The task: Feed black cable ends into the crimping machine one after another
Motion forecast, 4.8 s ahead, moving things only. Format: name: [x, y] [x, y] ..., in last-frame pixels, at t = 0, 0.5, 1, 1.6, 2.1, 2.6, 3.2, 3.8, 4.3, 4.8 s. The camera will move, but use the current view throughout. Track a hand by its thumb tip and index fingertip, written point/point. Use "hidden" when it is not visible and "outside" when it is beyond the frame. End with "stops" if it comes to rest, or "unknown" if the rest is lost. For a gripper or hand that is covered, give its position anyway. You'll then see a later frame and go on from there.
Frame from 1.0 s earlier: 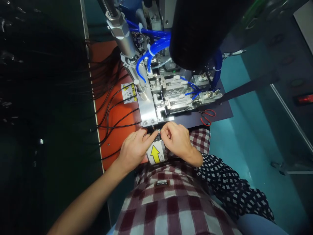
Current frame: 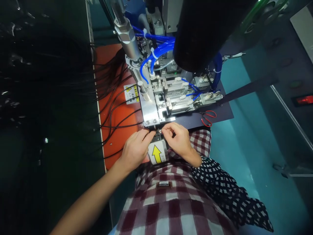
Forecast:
black cable with stripped end: [116, 153] [115, 154] [116, 152] [116, 153] [116, 154] [118, 156] [119, 157] [112, 152] [105, 140] [105, 140]
left hand: [149, 138]/[155, 132] [148, 137]/[154, 134] [148, 137]/[154, 133] [148, 137]/[156, 133] [149, 137]/[156, 133] [146, 141]/[155, 133] [152, 139]/[158, 131] [138, 152]/[137, 137] [135, 131]/[136, 117] [10, 205]/[11, 201]
right hand: [164, 129]/[163, 133] [165, 130]/[164, 133] [161, 130]/[161, 128] [164, 128]/[164, 132] [165, 132]/[164, 134] [165, 129]/[165, 131] [163, 128]/[164, 133] [163, 127]/[163, 131] [175, 129]/[174, 131] unknown

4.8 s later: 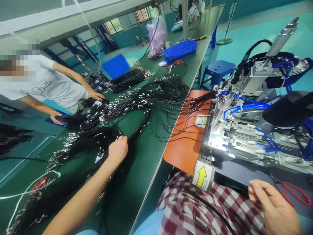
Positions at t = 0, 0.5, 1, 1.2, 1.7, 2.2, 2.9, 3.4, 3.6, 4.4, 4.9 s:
thick bundle of black cables: [128, 145] [125, 146] [126, 143] [135, 144] [134, 145] [136, 147] [123, 129] [141, 147] [133, 134] [140, 140] [140, 140]
thin bunch of black cables: [136, 137] [134, 138] [134, 137] [145, 145] [143, 147] [144, 149] [164, 137] [157, 164] [160, 163] [176, 166] [178, 175]
left hand: [127, 141]/[126, 141] [129, 146]/[128, 144] [133, 137]/[131, 138] [141, 134]/[138, 133] [143, 132]/[140, 133] [144, 133]/[144, 135] [137, 129]/[132, 129] [154, 137]/[153, 137] [144, 130]/[142, 130] [167, 159]/[166, 157] [173, 172]/[183, 164]

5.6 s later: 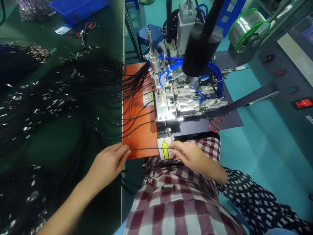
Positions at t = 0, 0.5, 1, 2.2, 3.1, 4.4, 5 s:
black cable with stripped end: [137, 149] [133, 144] [134, 143] [133, 146] stops
left hand: [129, 153]/[131, 154] [166, 144]/[169, 143] [170, 144]/[172, 143] [171, 140]/[170, 140] [169, 140]/[168, 144] stops
right hand: [175, 150]/[170, 150] [175, 142]/[176, 145] [174, 140]/[175, 143] [171, 141]/[174, 146] [172, 141]/[173, 143] [171, 141]/[172, 141] [170, 140]/[171, 141]

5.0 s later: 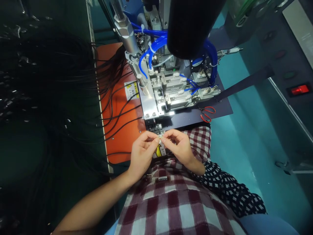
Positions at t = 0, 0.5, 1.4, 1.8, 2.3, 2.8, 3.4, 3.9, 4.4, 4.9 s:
black cable with stripped end: [119, 153] [119, 152] [115, 141] [116, 138] stops
left hand: [159, 138]/[158, 141] [159, 138]/[158, 141] [146, 137]/[154, 132] [147, 133]/[157, 128] stops
right hand: [161, 139]/[163, 140] [161, 139]/[163, 139] [163, 127]/[165, 130] [162, 125]/[164, 128] [162, 124]/[164, 128] [162, 124]/[164, 127] [163, 125]/[164, 128] stops

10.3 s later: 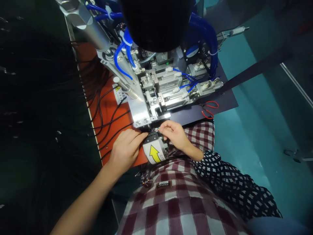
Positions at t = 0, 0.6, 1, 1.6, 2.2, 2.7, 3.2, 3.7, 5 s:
black cable with stripped end: [108, 152] [109, 151] [109, 152] [110, 151] [109, 152] [109, 151] [113, 149] [113, 149] [115, 146]
left hand: [138, 139]/[148, 135] [138, 139]/[146, 134] [139, 139]/[145, 135] [139, 139]/[145, 134] [139, 138]/[145, 135] [140, 138]/[146, 134] [146, 139]/[153, 132] [141, 142]/[148, 133] [128, 180]/[138, 172]
right hand: [159, 129]/[161, 131] [161, 127]/[161, 129] [158, 129]/[160, 130] [158, 125]/[160, 130] [159, 129]/[160, 131] [159, 126]/[160, 129] [157, 126]/[160, 130] [157, 126]/[160, 129] [185, 131]/[185, 135]

